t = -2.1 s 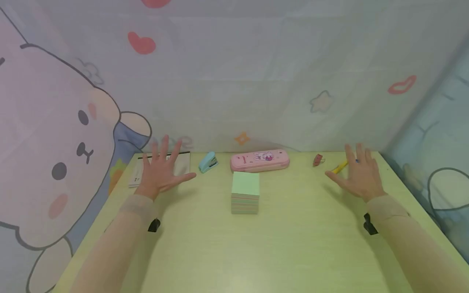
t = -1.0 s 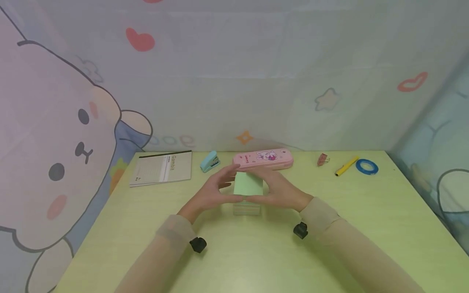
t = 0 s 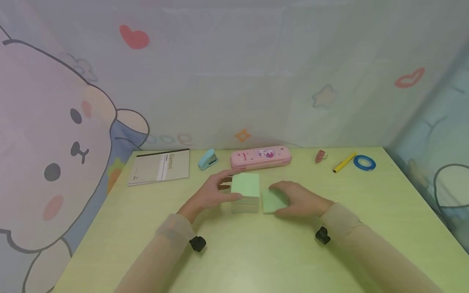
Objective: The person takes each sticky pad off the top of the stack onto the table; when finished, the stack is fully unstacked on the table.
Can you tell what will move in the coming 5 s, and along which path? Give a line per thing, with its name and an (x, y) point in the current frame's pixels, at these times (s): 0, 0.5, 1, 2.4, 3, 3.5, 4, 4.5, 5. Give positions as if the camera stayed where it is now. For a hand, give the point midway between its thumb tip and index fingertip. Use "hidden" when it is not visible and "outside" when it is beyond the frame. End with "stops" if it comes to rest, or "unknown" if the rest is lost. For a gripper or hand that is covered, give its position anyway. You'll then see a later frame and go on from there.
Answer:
green sticky pad: (245, 185) (245, 185) (245, 185) (287, 187) (301, 200) (298, 200) stops
right hand: (268, 196) (265, 197) (263, 193) (279, 184) (292, 196) (291, 196) (289, 195) (250, 184) (243, 182)

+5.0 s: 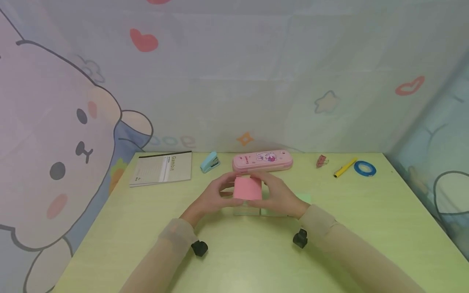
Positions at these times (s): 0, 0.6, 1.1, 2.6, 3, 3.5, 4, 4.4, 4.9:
pink sticky pad: (248, 189) (285, 190) (320, 196) (326, 205) stops
pink sticky pad: hidden (247, 191) (247, 191) (247, 191) (247, 191) (247, 191) (247, 191) (261, 192) (324, 196)
right hand: (245, 185) (281, 186) (312, 191) (317, 199) (301, 188) (260, 189) (244, 188) (258, 188) (313, 193)

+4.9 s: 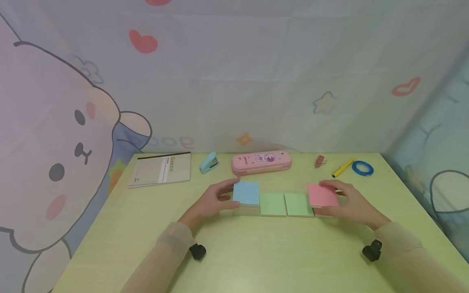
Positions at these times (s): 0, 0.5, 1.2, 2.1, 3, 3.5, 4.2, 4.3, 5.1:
pink sticky pad: (322, 195) (352, 202) (353, 206) stops
blue sticky pad: (246, 193) (246, 193) (246, 193) (246, 193) (246, 193) (246, 193) (257, 200) (258, 203) (252, 238)
right hand: (312, 192) (340, 197) (341, 202) (339, 197) (256, 190) (248, 191) (258, 200) (259, 203) (259, 237)

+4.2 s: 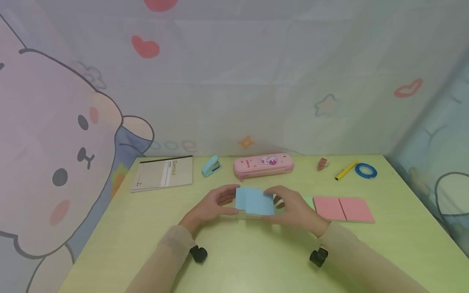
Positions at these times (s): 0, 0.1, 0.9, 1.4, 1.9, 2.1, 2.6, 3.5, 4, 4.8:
blue sticky pad: (259, 203) (260, 207) (255, 241) (253, 237) stops
blue sticky pad: (242, 197) (242, 197) (242, 197) (242, 197) (242, 197) (242, 197) (242, 197) (249, 199) (256, 199) (284, 235)
right hand: (261, 203) (262, 206) (262, 241) (260, 237) (258, 236) (258, 236) (260, 230) (246, 198) (255, 200) (281, 235)

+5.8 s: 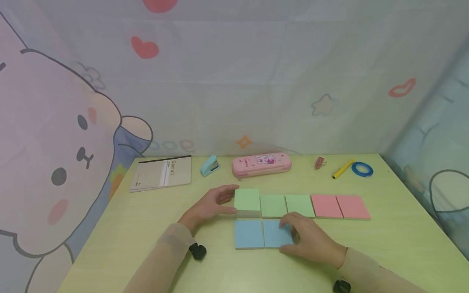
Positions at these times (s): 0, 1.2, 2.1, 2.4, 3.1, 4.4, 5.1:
green sticky pad: (247, 199) (247, 199) (247, 199) (247, 200) (279, 203) (307, 234) (307, 234)
right hand: (275, 232) (276, 228) (248, 195) (246, 196) (276, 201) (302, 231) (302, 231)

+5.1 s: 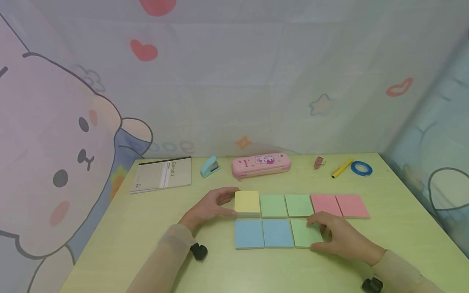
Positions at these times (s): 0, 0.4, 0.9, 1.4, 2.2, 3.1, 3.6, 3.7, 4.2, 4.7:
yellow sticky pad: (247, 201) (247, 201) (247, 201) (247, 201) (246, 201) (300, 205) (336, 226) (340, 230) (338, 232) (336, 233)
right hand: (302, 230) (299, 219) (263, 201) (245, 197) (242, 199) (293, 204) (328, 226) (333, 230) (332, 233) (330, 233)

